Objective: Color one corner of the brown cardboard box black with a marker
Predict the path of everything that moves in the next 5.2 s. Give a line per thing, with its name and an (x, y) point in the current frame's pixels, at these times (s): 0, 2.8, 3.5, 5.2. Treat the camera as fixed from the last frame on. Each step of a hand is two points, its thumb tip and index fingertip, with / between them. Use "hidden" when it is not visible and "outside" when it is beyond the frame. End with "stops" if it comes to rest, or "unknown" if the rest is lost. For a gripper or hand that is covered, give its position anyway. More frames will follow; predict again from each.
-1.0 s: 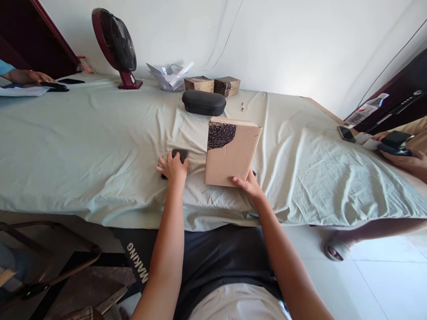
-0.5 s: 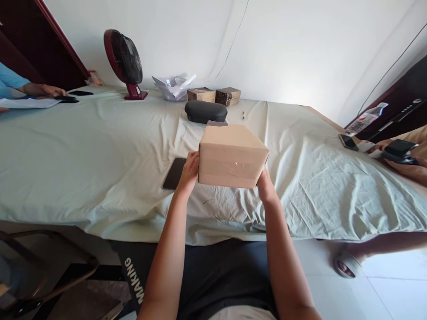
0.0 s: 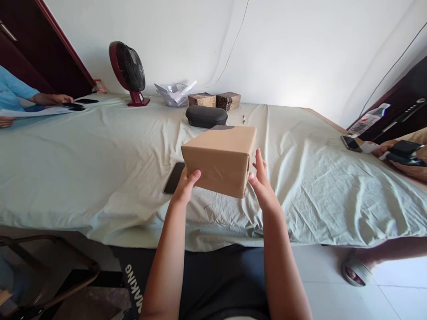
brown cardboard box with a black corner: (220, 160) (220, 166) (227, 170) (241, 168)

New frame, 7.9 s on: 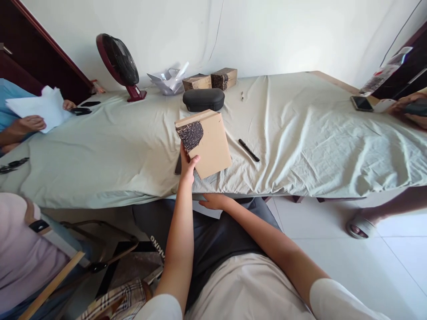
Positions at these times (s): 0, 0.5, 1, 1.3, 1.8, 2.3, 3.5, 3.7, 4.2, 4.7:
brown cardboard box with a black corner: (205, 143) (204, 145) (204, 145) (205, 143) (207, 142) (207, 141) (217, 149) (216, 148) (208, 141) (207, 142)
black marker pen: (250, 150) (250, 150) (250, 150) (250, 150) (245, 145) (244, 148) (218, 134) (223, 133) (258, 155) (247, 150)
left hand: (200, 156)/(186, 140) (199, 156)/(184, 140) (200, 158)/(186, 140) (202, 158)/(187, 139) (201, 158)/(188, 140) (202, 156)/(191, 139) (207, 149)/(201, 137) (206, 149)/(199, 137) (199, 153)/(189, 136) (197, 153)/(191, 138)
right hand: (198, 203)/(191, 197) (199, 190)/(196, 185) (201, 215)/(203, 214) (231, 164)/(223, 165) (241, 145)/(241, 144) (250, 153)/(245, 138) (198, 129)/(204, 135) (205, 128)/(208, 133) (260, 149)/(253, 144) (248, 153)/(246, 151)

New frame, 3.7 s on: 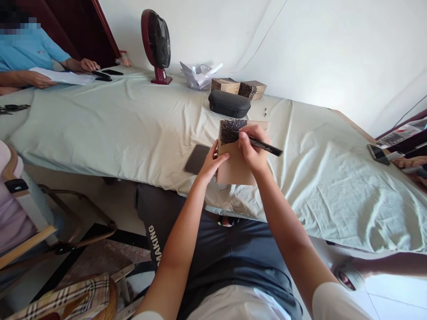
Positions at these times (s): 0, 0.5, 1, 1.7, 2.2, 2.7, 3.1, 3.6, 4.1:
brown cardboard box with a black corner: (238, 156) (232, 146) (231, 147) (227, 144) (225, 144) (233, 145) stops
black smartphone: (196, 159) (196, 159) (196, 159) (196, 159) (196, 159) (197, 157) (197, 155) (215, 141) (220, 145)
black marker pen: (263, 145) (281, 177) (265, 167) (262, 159) (273, 167) stops
left hand: (229, 154)/(222, 139) (220, 156)/(212, 134) (219, 156)/(214, 137) (215, 155)/(214, 144) (213, 153)/(211, 141) unknown
right hand: (243, 133)/(241, 138) (285, 172)/(275, 163) (264, 170)/(261, 167) (257, 158)/(258, 158) (260, 155)/(262, 146) (239, 166)/(248, 143) (245, 164)/(250, 145) (240, 165)/(245, 147) (238, 166)/(246, 146)

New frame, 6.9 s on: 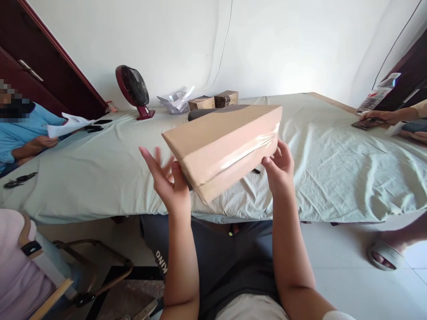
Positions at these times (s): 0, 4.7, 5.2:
brown cardboard box with a black corner: (225, 148) (246, 159) (246, 159)
left hand: (180, 166)/(164, 146) (205, 175)/(210, 166) (215, 176)/(215, 168)

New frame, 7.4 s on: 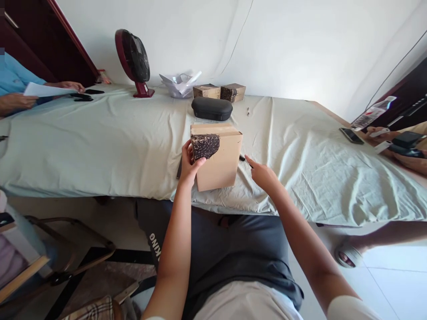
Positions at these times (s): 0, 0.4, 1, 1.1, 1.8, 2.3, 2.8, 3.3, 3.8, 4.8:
black marker pen: (250, 164) (254, 156) (244, 154) (241, 153) (265, 153) (262, 166) (253, 165) (248, 161) (250, 163) (250, 165)
right hand: (252, 168)/(246, 157) (252, 149)/(251, 135) (220, 142)/(221, 141) (218, 142)/(222, 144) (249, 141)/(250, 144) (273, 160)/(259, 155) (256, 168)/(252, 164) (242, 160)/(242, 157) (241, 157)/(242, 157) (240, 161)/(240, 160)

